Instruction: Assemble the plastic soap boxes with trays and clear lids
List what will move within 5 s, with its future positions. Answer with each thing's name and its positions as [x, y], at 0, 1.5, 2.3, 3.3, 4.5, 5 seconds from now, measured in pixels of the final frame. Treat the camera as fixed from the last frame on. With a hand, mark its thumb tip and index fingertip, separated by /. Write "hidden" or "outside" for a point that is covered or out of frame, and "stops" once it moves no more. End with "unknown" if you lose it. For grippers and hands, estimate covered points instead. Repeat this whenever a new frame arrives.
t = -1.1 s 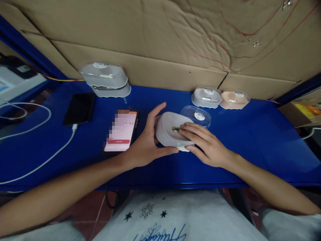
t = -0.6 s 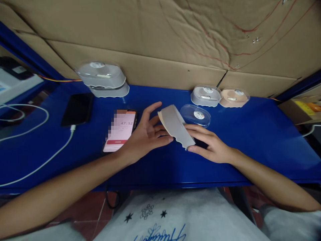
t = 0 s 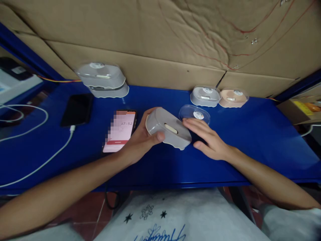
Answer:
grey scalloped soap tray: [169, 129] [174, 136] [267, 115] [232, 98] stops
clear lid with sticker: [195, 114] [174, 129] [268, 110] [233, 93] stops
grey scalloped soap tray: [206, 98] [206, 98] [206, 98] [167, 96] [184, 138] [186, 128]
clear lid with sticker: [206, 93] [206, 93] [206, 93] [168, 90] [194, 113] [194, 113]
left hand: [167, 134]/[162, 110] [178, 147]/[168, 118] [177, 144]/[179, 134] [176, 143]/[180, 139] [177, 150]/[179, 136] [178, 145]/[170, 113]
right hand: [190, 151]/[181, 125] [184, 158]/[183, 123] [271, 122]/[273, 110] [168, 108]/[165, 90] [189, 147]/[182, 136] [194, 139]/[187, 133]

